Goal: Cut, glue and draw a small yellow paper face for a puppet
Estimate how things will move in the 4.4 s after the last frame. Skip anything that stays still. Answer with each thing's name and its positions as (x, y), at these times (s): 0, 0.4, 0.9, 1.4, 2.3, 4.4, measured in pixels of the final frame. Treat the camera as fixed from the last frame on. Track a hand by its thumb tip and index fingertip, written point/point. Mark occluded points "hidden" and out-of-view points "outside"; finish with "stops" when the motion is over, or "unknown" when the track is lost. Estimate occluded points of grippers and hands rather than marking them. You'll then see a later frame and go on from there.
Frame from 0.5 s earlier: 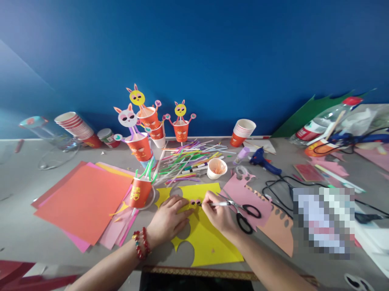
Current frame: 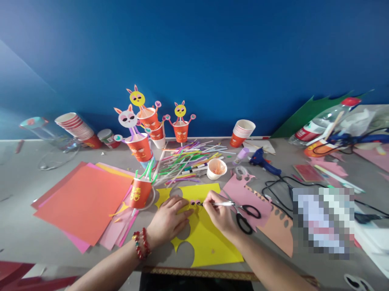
slim pen with black cap: (221, 205) (221, 202) (243, 205) (257, 205) (247, 204) (244, 213)
left hand: (187, 219)/(196, 211) (187, 219)/(194, 212) (186, 219)/(192, 211) (188, 200)/(192, 201) (193, 186)/(194, 188) (212, 215)/(214, 216)
right hand: (206, 200)/(209, 208) (210, 197)/(210, 199) (224, 200)/(224, 201) (242, 199)/(240, 199) (236, 195)/(229, 199) unknown

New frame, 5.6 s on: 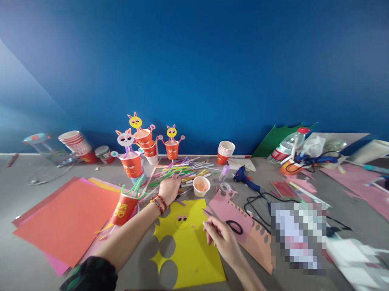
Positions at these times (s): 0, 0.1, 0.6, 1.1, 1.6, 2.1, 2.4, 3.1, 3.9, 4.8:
white marker with teal cap: hidden hidden (184, 185) (185, 178) (207, 228) (214, 215) (199, 212) (199, 217) stops
left hand: (177, 184)/(178, 182) (180, 185)/(179, 181) (182, 185)/(179, 178) (176, 187)/(176, 187) (190, 232)/(187, 233) (173, 231)/(174, 232) (173, 228)/(177, 227) (171, 231)/(182, 227) stops
right hand: (203, 221)/(207, 234) (203, 222)/(206, 235) (202, 222)/(209, 236) (200, 222)/(203, 230) (193, 222)/(195, 235) (204, 210)/(204, 217) (188, 214)/(190, 216) (188, 215)/(192, 223) stops

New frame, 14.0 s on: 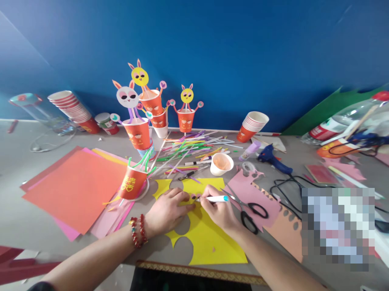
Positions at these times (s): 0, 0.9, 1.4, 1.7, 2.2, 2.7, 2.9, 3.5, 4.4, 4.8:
white marker with teal cap: (215, 199) (217, 198) (224, 196) (228, 195) (223, 198) stops
left hand: (184, 208)/(196, 206) (185, 208)/(197, 206) (185, 207)/(196, 206) (185, 200)/(191, 199) (189, 210)/(197, 207) stops
right hand: (202, 196)/(207, 203) (203, 194)/(207, 202) (211, 190)/(212, 197) (215, 188)/(216, 196) (209, 195)/(212, 203) stops

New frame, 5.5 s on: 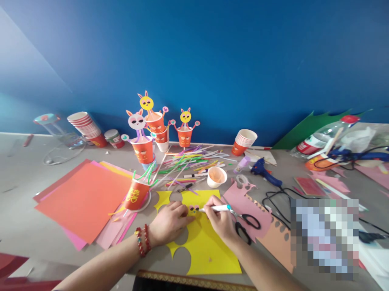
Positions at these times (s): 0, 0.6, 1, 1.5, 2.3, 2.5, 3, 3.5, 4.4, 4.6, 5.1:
white marker with teal cap: (218, 209) (223, 209) (214, 227) (218, 239) (217, 267) (222, 283) (212, 238) (193, 178) (188, 183) stops
left hand: (186, 220)/(195, 218) (189, 218)/(193, 216) (195, 229)/(192, 234) (205, 247)/(209, 245) (204, 273)/(210, 254) outside (203, 229)/(203, 232) (186, 181)/(187, 181) (193, 217)/(193, 206) stops
right hand: (207, 204)/(212, 213) (209, 204)/(211, 212) (201, 224)/(203, 233) (203, 236)/(206, 242) (214, 273)/(219, 275) outside/(212, 289) (215, 234)/(222, 249) (221, 218)/(223, 222) (211, 225)/(206, 221) stops

